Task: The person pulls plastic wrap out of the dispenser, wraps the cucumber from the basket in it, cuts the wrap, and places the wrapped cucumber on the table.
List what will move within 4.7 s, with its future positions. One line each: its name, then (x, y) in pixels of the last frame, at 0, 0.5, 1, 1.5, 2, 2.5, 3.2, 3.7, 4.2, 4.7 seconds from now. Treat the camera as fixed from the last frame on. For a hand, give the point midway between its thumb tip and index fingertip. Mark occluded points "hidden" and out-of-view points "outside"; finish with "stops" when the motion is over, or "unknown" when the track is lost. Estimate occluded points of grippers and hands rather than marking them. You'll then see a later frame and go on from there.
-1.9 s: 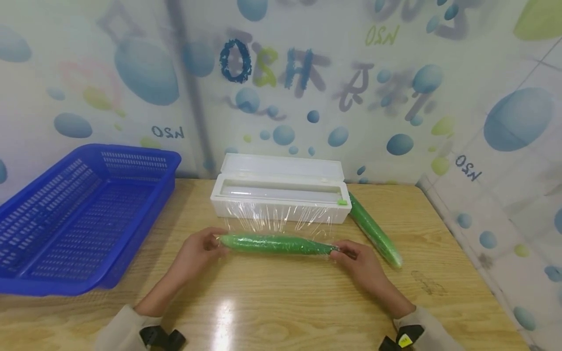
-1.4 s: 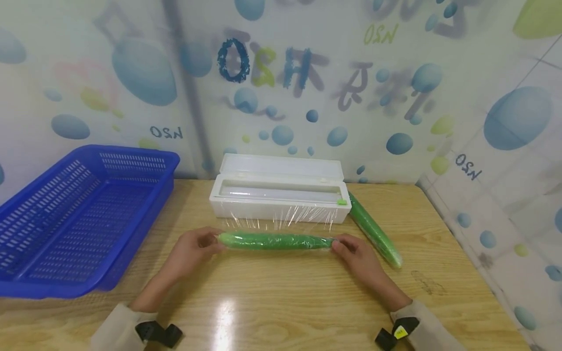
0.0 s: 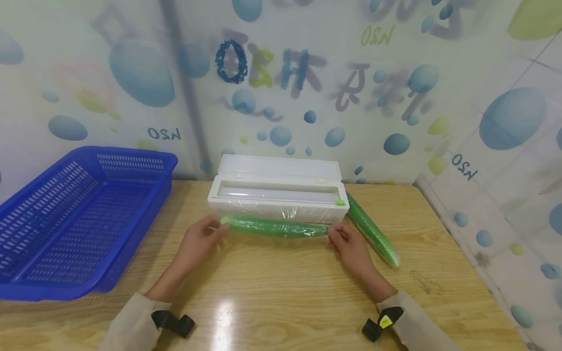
left hand: (223, 228) (223, 224) (223, 224) (224, 227) (230, 222) (305, 199) (327, 203) (332, 203) stops
right hand: (325, 231) (324, 226) (321, 226) (323, 226) (337, 207) (330, 201) stops

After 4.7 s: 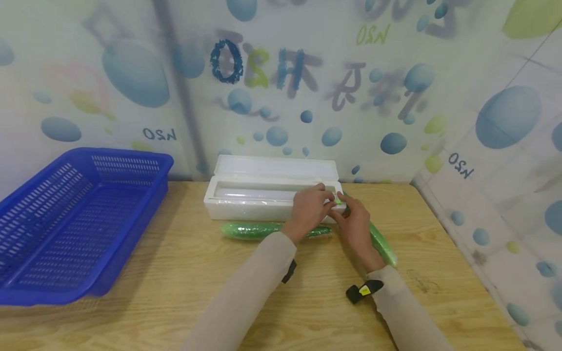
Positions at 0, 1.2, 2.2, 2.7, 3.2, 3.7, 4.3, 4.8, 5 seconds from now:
small green cutter slider: (337, 202) (332, 202) (319, 202) (317, 201) (315, 202) (312, 201) (306, 201) (296, 201) (295, 201)
left hand: (330, 203) (324, 202) (312, 201) (310, 201) (308, 201) (305, 201) (299, 201) (289, 201) (288, 201)

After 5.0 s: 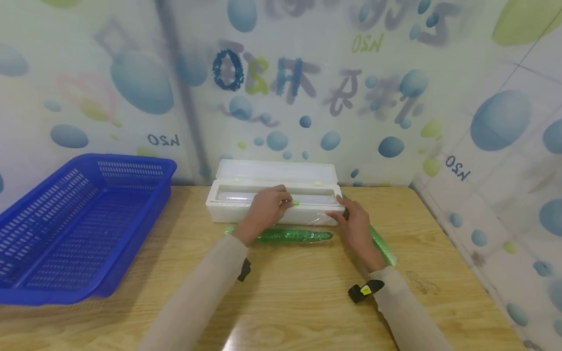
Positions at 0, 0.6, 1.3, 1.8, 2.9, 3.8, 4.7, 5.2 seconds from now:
small green cutter slider: (295, 204) (289, 204) (284, 203) (283, 203) (280, 204) (277, 202) (265, 203) (255, 202)
left hand: (288, 204) (282, 203) (276, 203) (275, 204) (273, 203) (269, 203) (258, 203) (248, 203)

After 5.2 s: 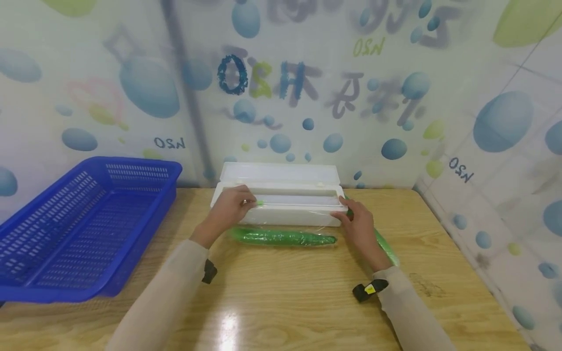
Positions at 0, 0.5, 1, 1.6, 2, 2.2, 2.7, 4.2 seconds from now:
small green cutter slider: (259, 203) (252, 204) (249, 203) (246, 202) (242, 203) (241, 203) (234, 202) (225, 201)
left hand: (251, 204) (244, 203) (239, 203) (236, 203) (233, 203) (232, 203) (224, 202) (215, 200)

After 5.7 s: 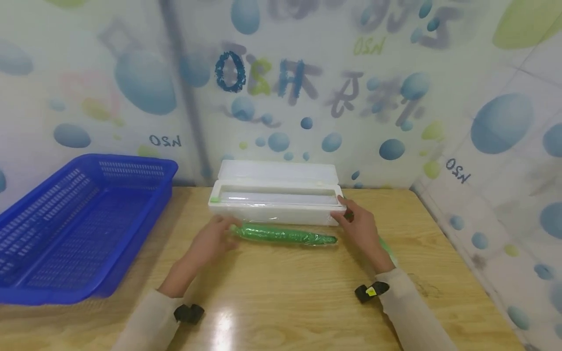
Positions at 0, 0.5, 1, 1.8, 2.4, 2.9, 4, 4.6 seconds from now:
green cucumber in clear plastic wrap: (284, 235) (284, 231) (285, 233) (283, 233) (283, 234) (282, 242) (278, 256) (280, 251)
left hand: (234, 234) (237, 230) (238, 233) (237, 235) (238, 237) (235, 240) (232, 252) (232, 245)
right hand: (331, 205) (331, 206) (336, 203) (326, 235) (326, 231) (326, 241) (327, 252) (328, 253)

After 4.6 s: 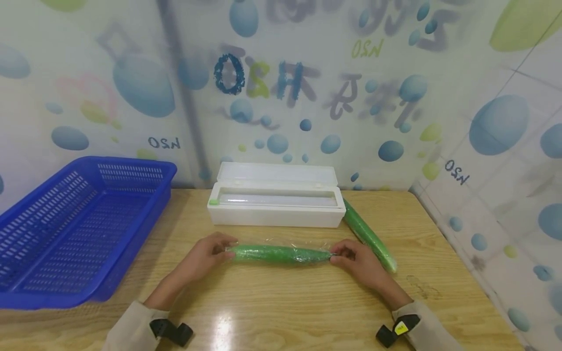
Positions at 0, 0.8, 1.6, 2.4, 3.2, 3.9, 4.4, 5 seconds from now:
left hand: (231, 248) (231, 250) (230, 243) (228, 239) (226, 235) (224, 236) stops
right hand: (327, 256) (327, 254) (327, 253) (323, 248) (322, 253) (322, 256) (316, 254) (321, 258)

